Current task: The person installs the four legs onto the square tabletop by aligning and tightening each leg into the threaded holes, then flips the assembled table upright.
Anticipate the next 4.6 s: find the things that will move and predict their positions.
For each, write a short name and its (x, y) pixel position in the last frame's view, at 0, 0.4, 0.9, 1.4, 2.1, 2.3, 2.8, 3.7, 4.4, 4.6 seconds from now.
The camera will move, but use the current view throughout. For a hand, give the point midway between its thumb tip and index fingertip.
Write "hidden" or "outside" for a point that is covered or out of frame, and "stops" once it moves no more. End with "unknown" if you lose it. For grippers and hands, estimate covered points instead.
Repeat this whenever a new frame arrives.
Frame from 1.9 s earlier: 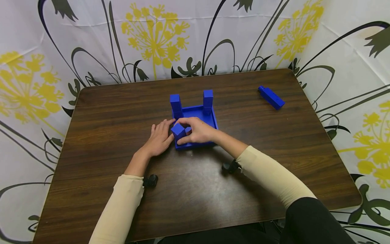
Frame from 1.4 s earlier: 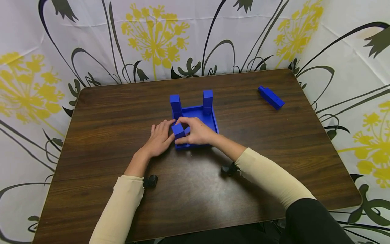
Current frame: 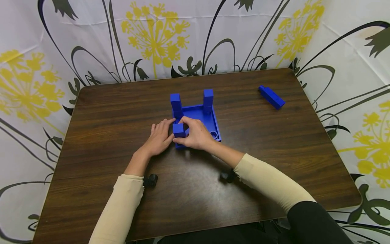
right hand: (170, 134) (170, 134) (170, 134) (169, 134) (204, 119) (231, 105) (265, 96) (266, 100) (267, 95) (265, 92)

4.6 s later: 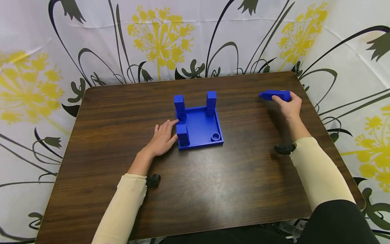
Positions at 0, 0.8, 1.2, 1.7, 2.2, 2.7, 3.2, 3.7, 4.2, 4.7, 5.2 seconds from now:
blue square table leg: (276, 96) (254, 96) (236, 115) (224, 125) (221, 127) stops
right hand: (267, 94) (244, 94) (224, 112) (212, 124) (209, 128) (209, 125) (210, 126) stops

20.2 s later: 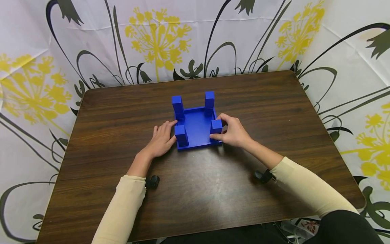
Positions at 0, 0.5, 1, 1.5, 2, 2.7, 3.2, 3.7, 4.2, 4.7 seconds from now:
right hand: (206, 131) (205, 131) (205, 131) (209, 128) (211, 121) (207, 122) (207, 122) (207, 121) (207, 118) (208, 117)

